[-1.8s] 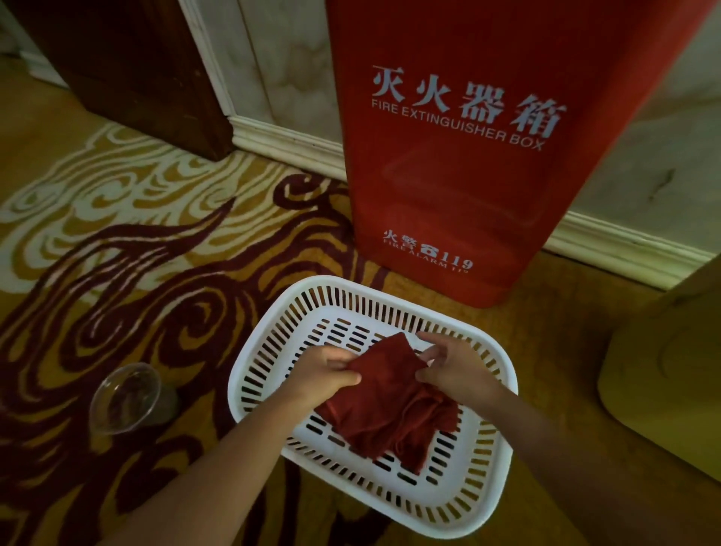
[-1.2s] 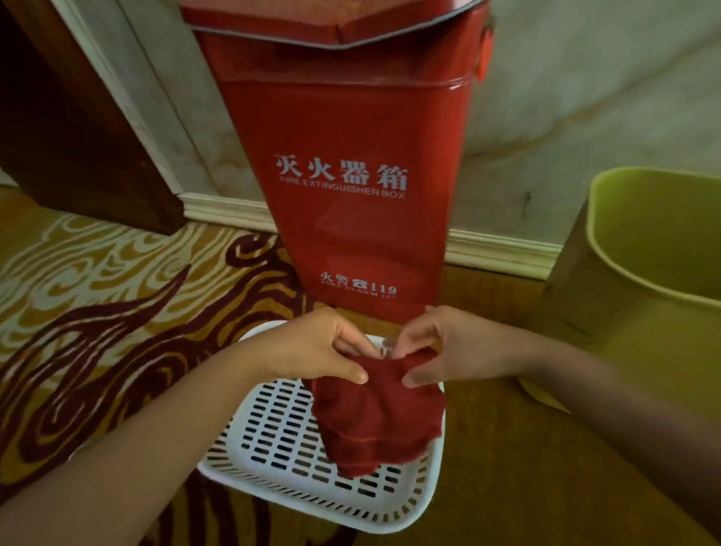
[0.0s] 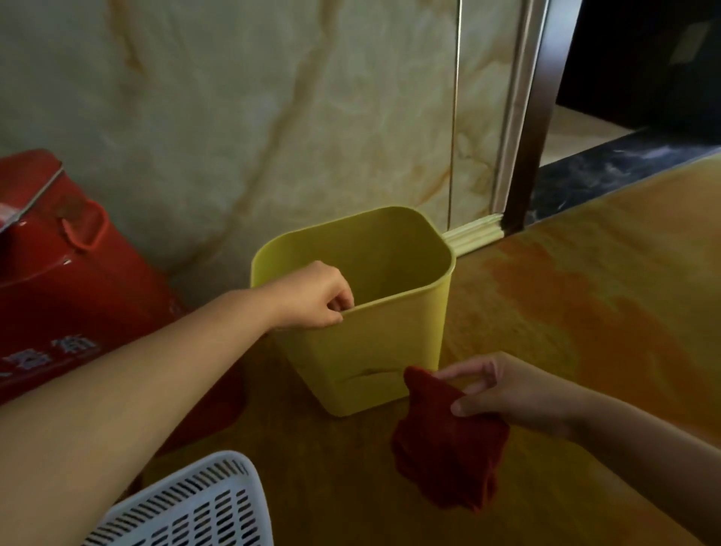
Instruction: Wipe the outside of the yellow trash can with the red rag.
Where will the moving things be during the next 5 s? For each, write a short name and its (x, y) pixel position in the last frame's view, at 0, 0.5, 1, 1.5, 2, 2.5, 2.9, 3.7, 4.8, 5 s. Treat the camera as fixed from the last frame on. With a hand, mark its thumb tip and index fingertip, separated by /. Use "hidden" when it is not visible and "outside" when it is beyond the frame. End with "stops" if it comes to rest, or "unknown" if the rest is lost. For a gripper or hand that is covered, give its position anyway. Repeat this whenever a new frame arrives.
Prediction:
red rag: (448, 441) (473, 281) (341, 267) (411, 312) (334, 300) (412, 335) (388, 300) (420, 313) (438, 309) (397, 257)
yellow plastic trash can: (360, 310) (347, 331) (331, 342) (326, 333) (333, 333) (328, 328) (323, 325) (337, 301) (344, 294) (339, 295)
left hand: (342, 314)/(355, 310) (307, 274)/(318, 269) (269, 270)/(284, 263) (287, 260)/(295, 261) (280, 263)/(289, 264) (256, 317)/(252, 324) (263, 308)/(282, 307) (281, 320)/(294, 309) (358, 239)/(361, 241) (358, 245)/(364, 250)
right hand: (454, 413)/(425, 385) (451, 242)/(443, 214) (282, 289)/(291, 236) (392, 303)/(419, 279) (277, 321)/(294, 267) (392, 317)/(414, 298) (373, 261)/(367, 249) (388, 334)/(404, 284) (411, 286)/(416, 261) (351, 263)/(380, 212)

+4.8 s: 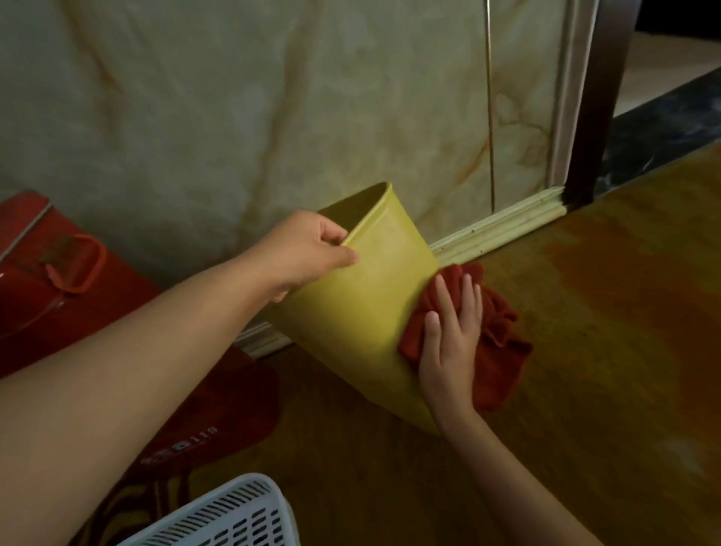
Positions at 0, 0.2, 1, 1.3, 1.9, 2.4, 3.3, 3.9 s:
red rag: (467, 335) (402, 281) (422, 355) (363, 287) (401, 344) (360, 286) (387, 325) (417, 379)
yellow plastic trash can: (366, 304) (359, 307) (300, 346) (303, 334) (302, 320) (309, 319) (308, 358) (307, 350)
left hand: (361, 254)/(366, 255) (356, 265)/(367, 268) (328, 260)/(324, 264) (303, 290)/(316, 285) (282, 300)/(289, 265) (283, 336)/(300, 324) (311, 274)/(302, 288) (256, 284)/(284, 276)
right hand: (433, 304)/(440, 271) (351, 287)/(382, 220) (418, 337)/(430, 311) (338, 271)/(350, 233) (383, 318)/(405, 294) (324, 268)/(332, 226) (346, 330)/(353, 278) (426, 350)/(426, 334)

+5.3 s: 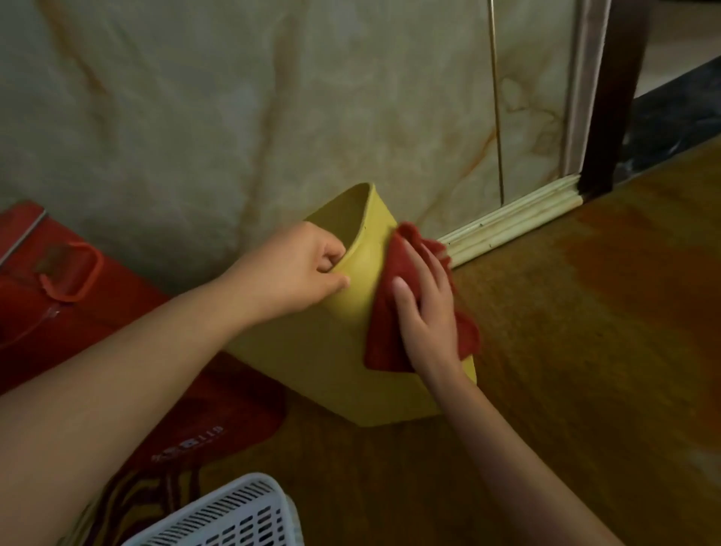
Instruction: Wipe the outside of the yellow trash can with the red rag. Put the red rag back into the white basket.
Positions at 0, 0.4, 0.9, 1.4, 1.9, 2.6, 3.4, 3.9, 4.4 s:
red rag: (415, 304) (443, 320) (464, 363) (408, 440) (386, 456) (343, 504) outside outside outside
yellow plastic trash can: (349, 315) (337, 305) (365, 292) (383, 281) (405, 285) (421, 282) stops
left hand: (350, 276)/(326, 283) (323, 284)/(330, 271) (312, 300)/(290, 305) (329, 311)/(308, 316) (351, 350)/(348, 331) (329, 484)/(332, 476) outside outside outside
right hand: (394, 273)/(404, 233) (436, 301)/(439, 276) (466, 345)/(482, 318) (396, 441)/(419, 389) (371, 456)/(392, 400) (327, 510)/(331, 441) outside outside outside

